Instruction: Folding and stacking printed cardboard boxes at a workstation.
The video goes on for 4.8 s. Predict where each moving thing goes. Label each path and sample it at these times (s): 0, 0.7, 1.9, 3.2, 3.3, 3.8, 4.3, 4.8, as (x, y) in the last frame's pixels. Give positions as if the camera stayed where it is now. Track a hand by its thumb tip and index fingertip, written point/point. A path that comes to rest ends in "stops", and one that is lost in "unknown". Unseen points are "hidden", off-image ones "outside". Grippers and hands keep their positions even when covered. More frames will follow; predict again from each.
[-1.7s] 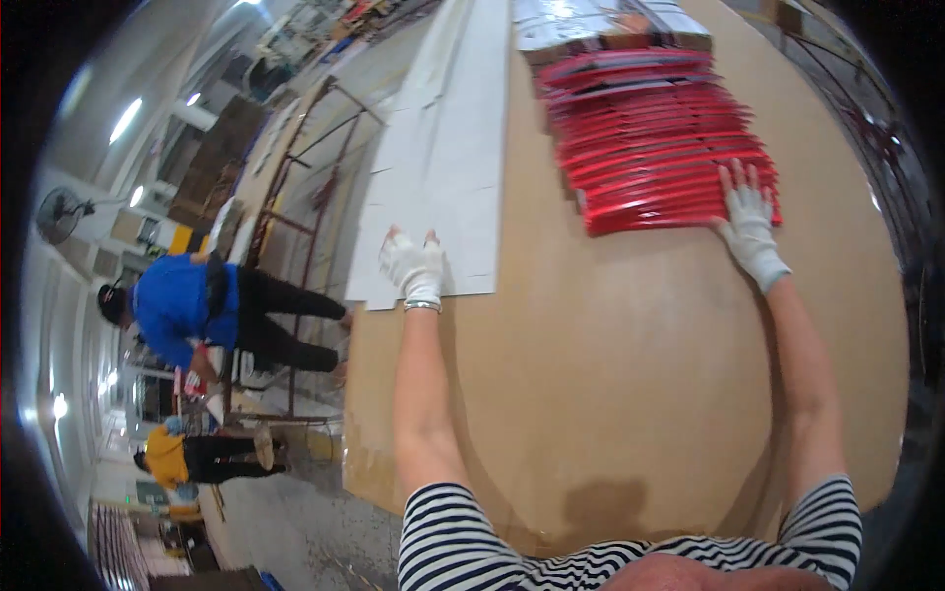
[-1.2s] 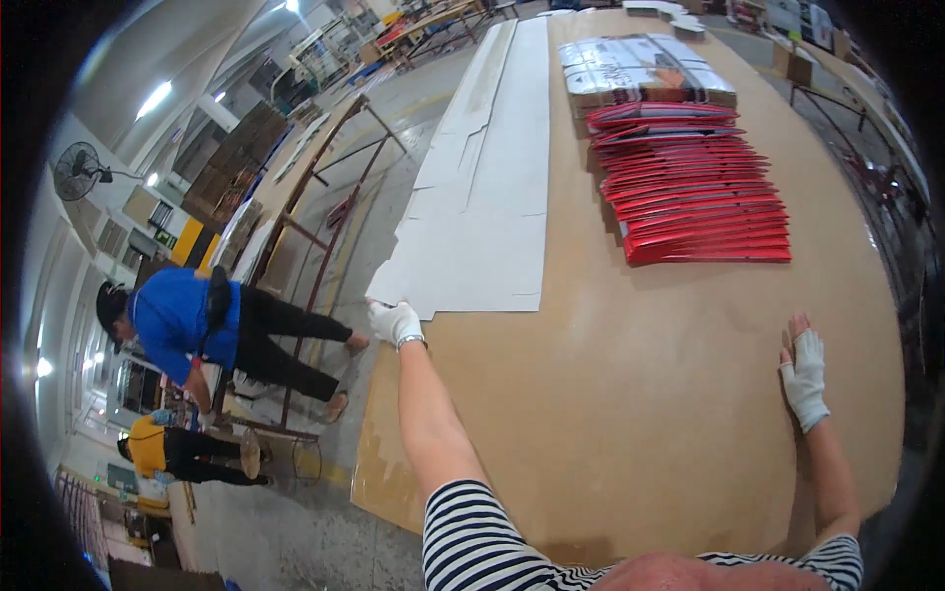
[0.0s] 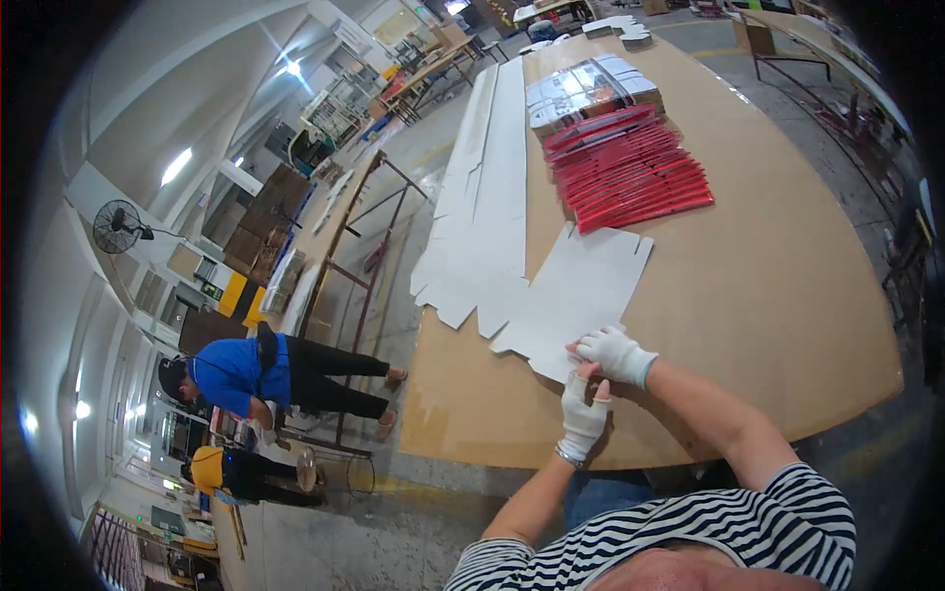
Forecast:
red and white printed cardboard box blank: (558, 307) (692, 399) (756, 423) (713, 373) (715, 371) (713, 372) (720, 371) (718, 366)
left hand: (605, 383)/(597, 364) (618, 433)/(629, 412) (730, 488)/(751, 428) (648, 440)/(643, 391) (626, 476)/(630, 408) (584, 419)/(555, 398) (646, 448)/(654, 404) (655, 438)/(661, 395)
right hand: (586, 367)/(570, 347) (792, 437)/(786, 429) (746, 463)/(733, 472) (729, 449)/(716, 416) (718, 456)/(709, 421) (718, 455)/(709, 420) (718, 439)/(701, 422) (712, 441)/(698, 421)

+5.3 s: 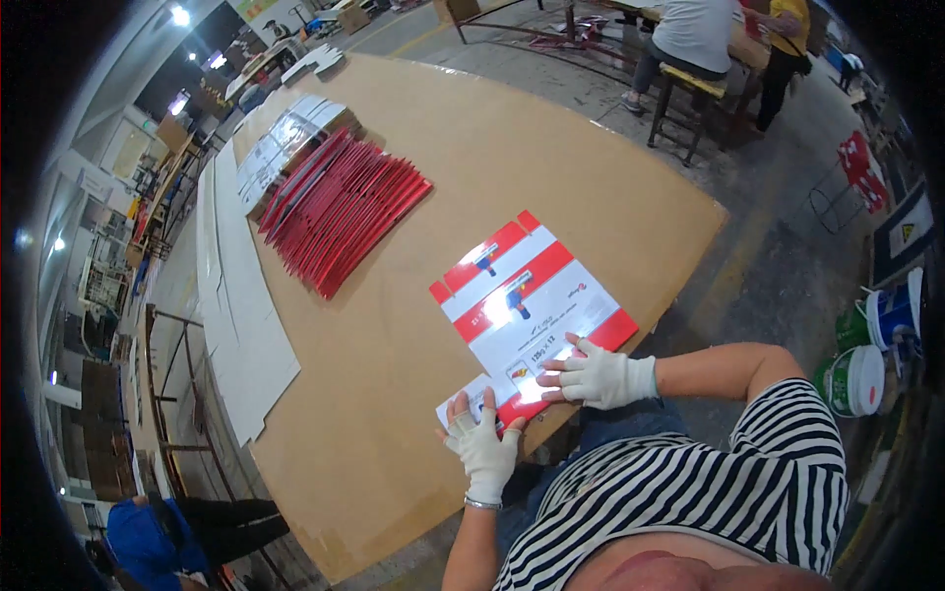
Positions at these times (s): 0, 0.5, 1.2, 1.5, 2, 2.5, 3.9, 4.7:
red and white printed cardboard box blank: (529, 328) (525, 327) (420, 238) (393, 245) (371, 246) stops
left hand: (522, 423)/(489, 393) (408, 277)/(393, 282) (334, 253)/(372, 252) (385, 266)/(352, 252) (360, 316)/(322, 301) (582, 582)/(578, 578) (431, 538)/(433, 535) (369, 528)/(369, 525)
right hand: (576, 401)/(545, 397) (577, 399)/(548, 387) (442, 278)/(412, 272) (430, 257)/(401, 231) (405, 209)/(386, 173) (436, 281)/(411, 263) (411, 468)/(386, 456) (411, 480)/(385, 473)

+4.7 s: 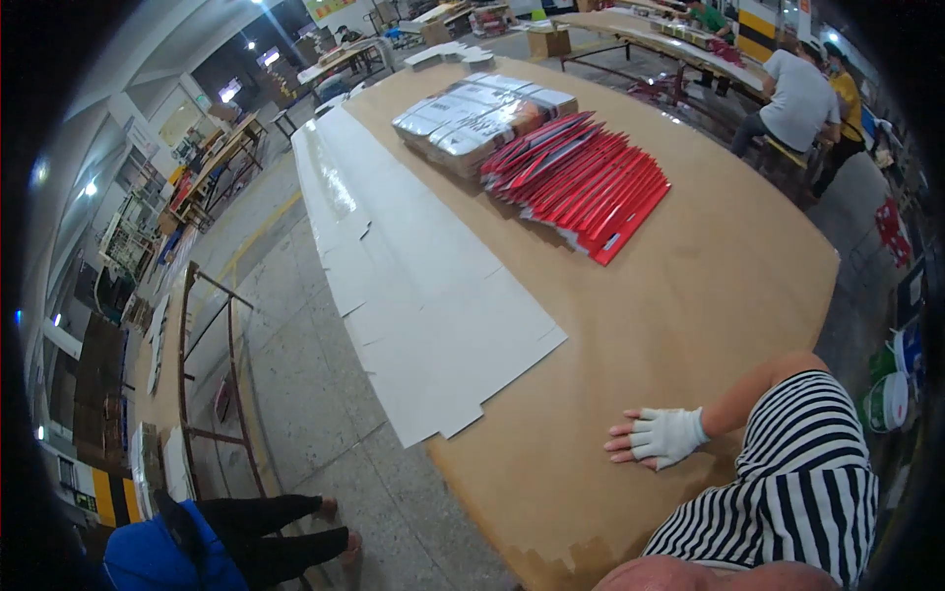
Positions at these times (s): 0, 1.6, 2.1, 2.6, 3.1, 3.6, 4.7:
metal stool with yeast-carton seat: hidden (406, 576) (366, 522) (395, 536) (390, 509) (400, 518) hidden
left hand: (490, 549)/(484, 547) (401, 523)/(393, 527) (346, 443)/(344, 457) (373, 545)/(352, 574) (383, 553)/(401, 537) (375, 533)/(353, 542) (465, 368)/(463, 331)
right hand: (644, 464)/(614, 462) (643, 449)/(620, 433) (672, 451)/(649, 434) (666, 454)/(644, 438) (645, 456)/(622, 441) (619, 453)/(597, 438) (600, 515)/(609, 482)

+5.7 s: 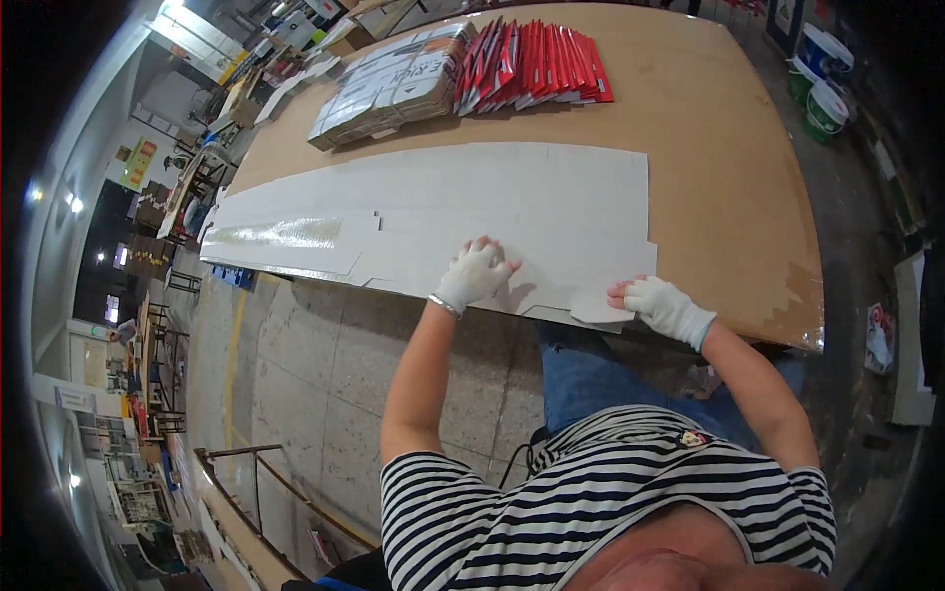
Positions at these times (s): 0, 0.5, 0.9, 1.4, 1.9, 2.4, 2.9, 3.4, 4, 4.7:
red and white printed cardboard box blank: (576, 251) (681, 248) (714, 283) (720, 269) (743, 314) (726, 240) (714, 256) (731, 249) (742, 272) (755, 282)
left hand: (516, 266)/(497, 240) (579, 241)/(595, 213) (619, 290)/(621, 277) (682, 299)/(678, 286) (721, 369)/(741, 324) (715, 365)/(726, 309) (619, 316)/(632, 299) (619, 287)/(626, 281) (662, 341)/(669, 277) (653, 261)/(610, 234)
right hand: (630, 310)/(612, 304) (778, 327)/(769, 305) (756, 371)/(759, 348) (764, 323)/(798, 301) (730, 362)/(721, 348) (765, 314)/(765, 284) (769, 314)/(765, 286) (774, 319)/(774, 285) (728, 345)/(723, 311) (740, 345)/(740, 313)

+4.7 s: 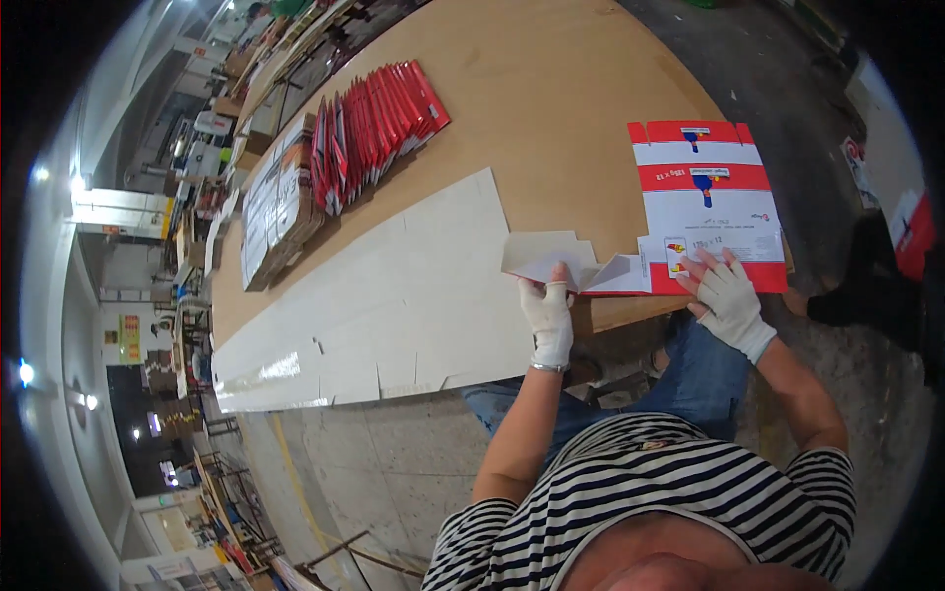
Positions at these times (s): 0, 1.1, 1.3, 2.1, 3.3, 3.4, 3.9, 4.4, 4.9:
red and white printed cardboard box blank: (694, 222) (695, 222) (696, 222) (720, 217) (445, 90) stops
red and white printed cardboard box blank: (458, 288) (458, 288) (458, 288) (458, 288) (458, 288) (458, 288) (452, 301) (622, 262) (644, 242)
left hand: (561, 268)/(512, 257) (637, 299)/(631, 251) (640, 298)/(632, 252) (667, 240)/(652, 226) (483, 318)/(451, 285) (483, 316)/(452, 282) (483, 362)/(455, 311) (543, 330)/(545, 310) (621, 325)/(621, 298)
right hand: (697, 307)/(682, 275) (697, 301)/(679, 283) (699, 303)/(680, 285) (725, 353)/(723, 324) (527, 264)/(515, 252) (554, 308)/(525, 300) (572, 287)/(556, 290) (759, 295)/(746, 287) (740, 286)/(760, 245)

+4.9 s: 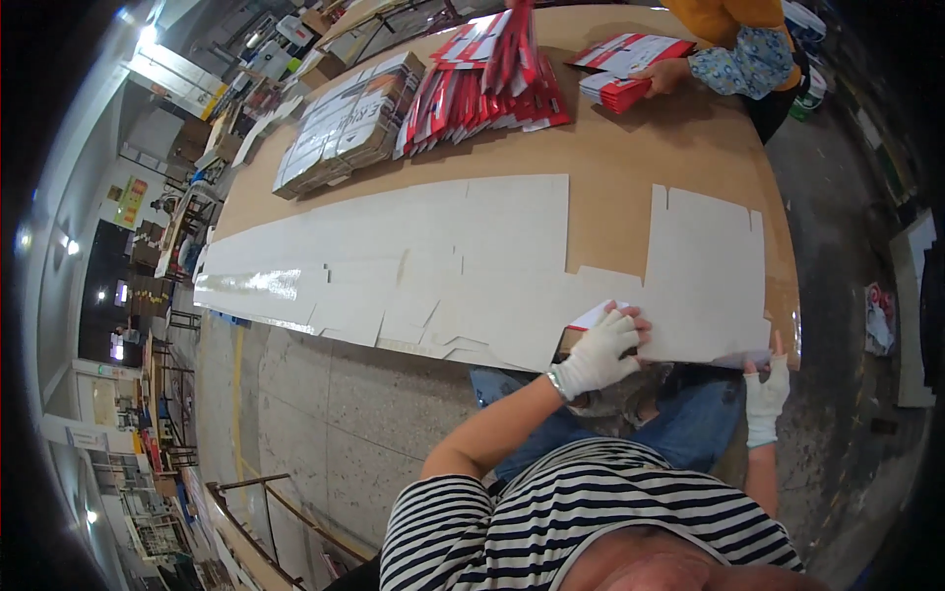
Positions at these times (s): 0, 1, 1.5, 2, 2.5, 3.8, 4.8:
red and white printed cardboard box blank: (687, 293) (725, 318) (699, 289) (709, 283) (717, 291) stops
left hand: (637, 359)/(647, 334) (691, 402)/(707, 333) (586, 353)/(600, 342) (632, 335)/(632, 293) (569, 331)/(583, 306) (644, 343)/(655, 297) (652, 352)/(663, 297)
right hand: (746, 364)/(774, 335) (745, 352)/(752, 329) (757, 347)/(753, 317) (717, 365)/(717, 328) (693, 368)/(692, 336) (694, 360)/(682, 338) (703, 366)/(692, 342)

